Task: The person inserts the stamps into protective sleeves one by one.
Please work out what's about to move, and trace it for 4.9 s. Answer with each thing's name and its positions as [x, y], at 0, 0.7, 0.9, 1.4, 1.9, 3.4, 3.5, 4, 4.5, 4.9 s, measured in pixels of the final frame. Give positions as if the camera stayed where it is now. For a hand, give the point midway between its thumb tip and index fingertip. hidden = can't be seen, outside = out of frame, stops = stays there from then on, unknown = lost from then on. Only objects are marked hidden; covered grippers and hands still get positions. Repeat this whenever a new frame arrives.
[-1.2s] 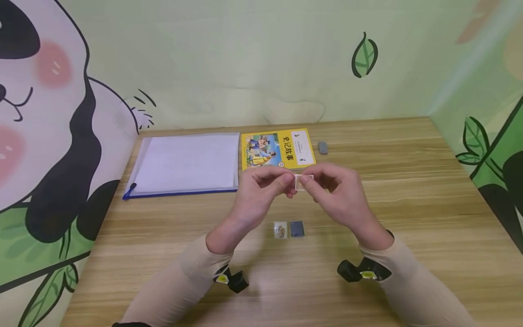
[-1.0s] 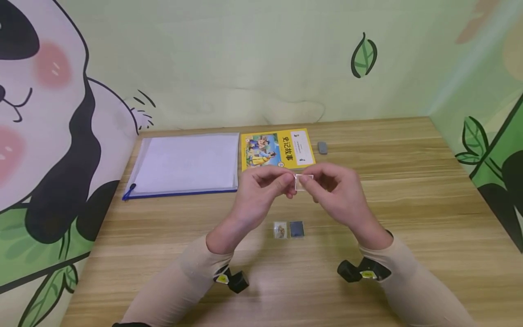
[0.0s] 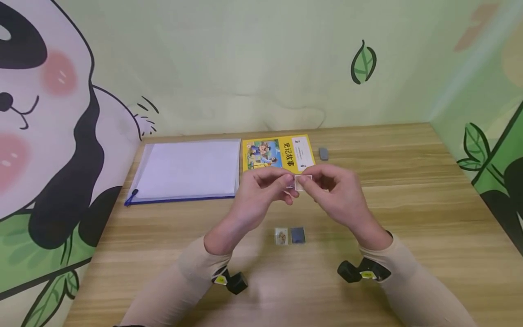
right hand: [294, 179] [294, 180] [294, 181] [295, 181] [295, 182] [303, 170] [303, 170] [303, 171] [305, 174] [303, 177]

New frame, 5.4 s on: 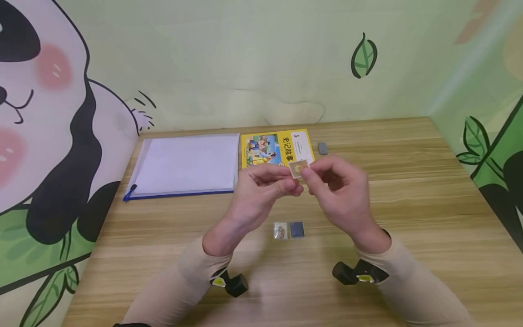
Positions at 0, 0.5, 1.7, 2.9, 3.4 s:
yellow stamp with white border: [299, 169] [297, 170] [299, 177] [304, 184] [304, 185]
right hand: [298, 173] [295, 173] [295, 182] stops

